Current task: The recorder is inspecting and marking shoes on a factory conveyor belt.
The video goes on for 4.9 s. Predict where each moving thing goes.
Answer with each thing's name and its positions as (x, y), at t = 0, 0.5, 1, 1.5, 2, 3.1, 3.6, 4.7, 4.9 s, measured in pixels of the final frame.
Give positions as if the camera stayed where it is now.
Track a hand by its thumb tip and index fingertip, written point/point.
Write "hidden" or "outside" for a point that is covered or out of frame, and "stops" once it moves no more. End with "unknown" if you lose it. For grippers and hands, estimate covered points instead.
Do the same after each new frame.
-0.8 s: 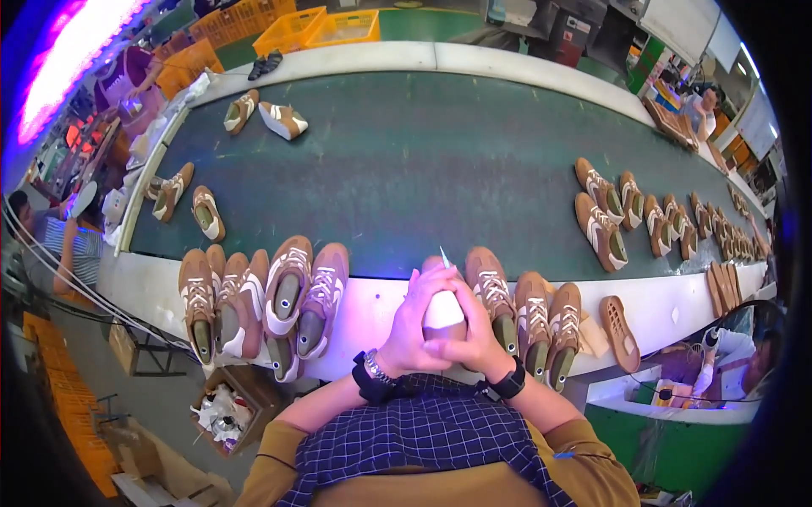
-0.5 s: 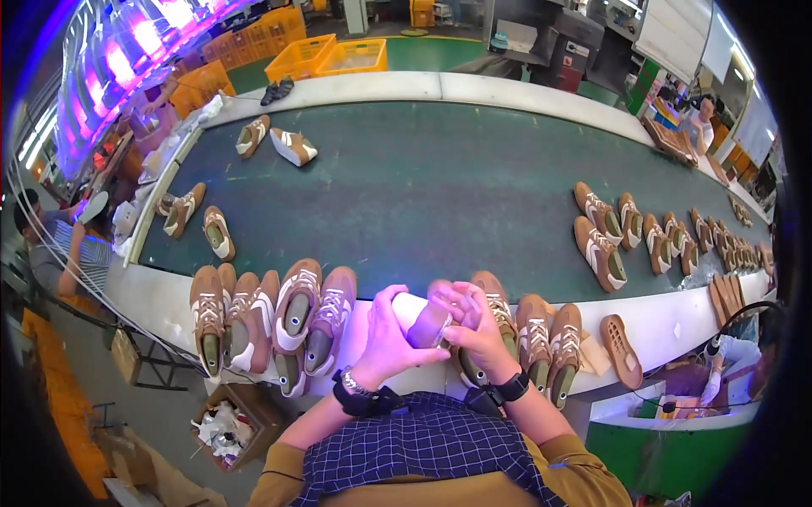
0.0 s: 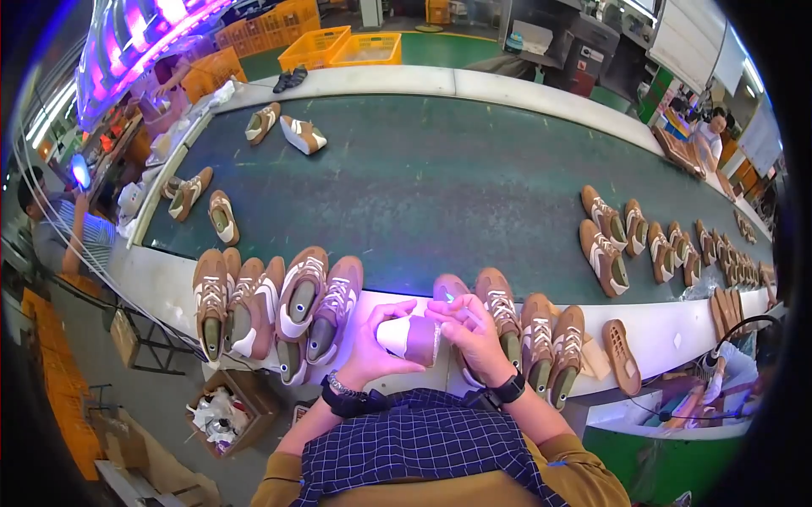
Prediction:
brown sneaker with white heel tab: (409, 338) (412, 345) (401, 350) (402, 354) (396, 353) (337, 326) hidden (350, 328) (350, 329)
thin white marking pen: (450, 299) (461, 311) (459, 309) (463, 307) (450, 296) (400, 267) (407, 270) (425, 281) (427, 286)
left hand: (425, 369)/(409, 312) (425, 370)/(418, 323) (412, 373)/(404, 327) (411, 377)/(406, 331) (405, 373)/(397, 328) (347, 352)/(333, 306) unknown
right hand: (445, 325)/(450, 308) (470, 303)/(454, 303) (441, 317)/(436, 315) (433, 321)/(435, 319) (423, 312)/(424, 312) (362, 291)/(364, 284) (370, 293)/(371, 286) (382, 299)/(387, 291) (385, 300)/(389, 293)

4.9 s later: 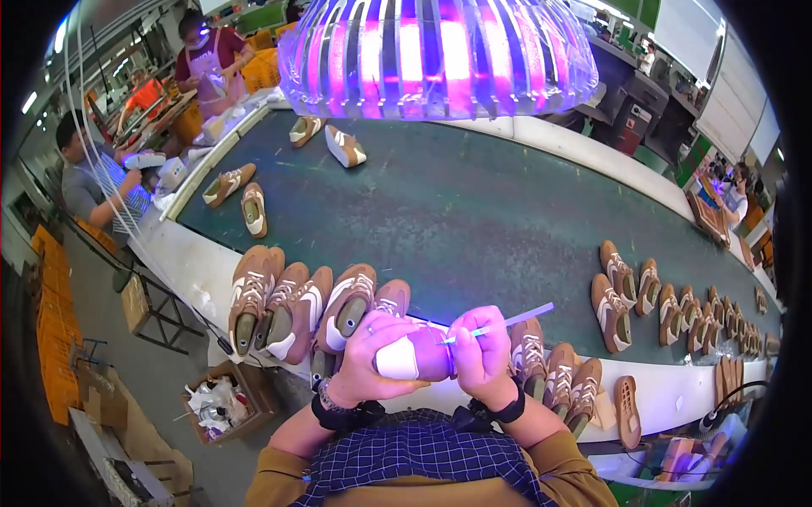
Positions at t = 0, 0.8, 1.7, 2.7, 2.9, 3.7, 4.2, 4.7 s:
thin white marking pen: (497, 324) (502, 328) (502, 327) (505, 337) (505, 340) (499, 359) (489, 373) (498, 332)
left hand: (424, 378)/(419, 328) (429, 379)/(421, 330) (432, 378)/(424, 328) (432, 376)/(421, 326) (433, 376)/(422, 325) (432, 370)/(417, 321) (431, 362)/(419, 320) (427, 378)/(443, 333)
right hand: (458, 332)/(460, 326) (462, 332)/(465, 328) (464, 331)/(467, 326) (461, 338)/(466, 332) (460, 341)/(467, 334) (463, 351)/(469, 345) (456, 364)/(459, 360) (481, 344)/(479, 346)

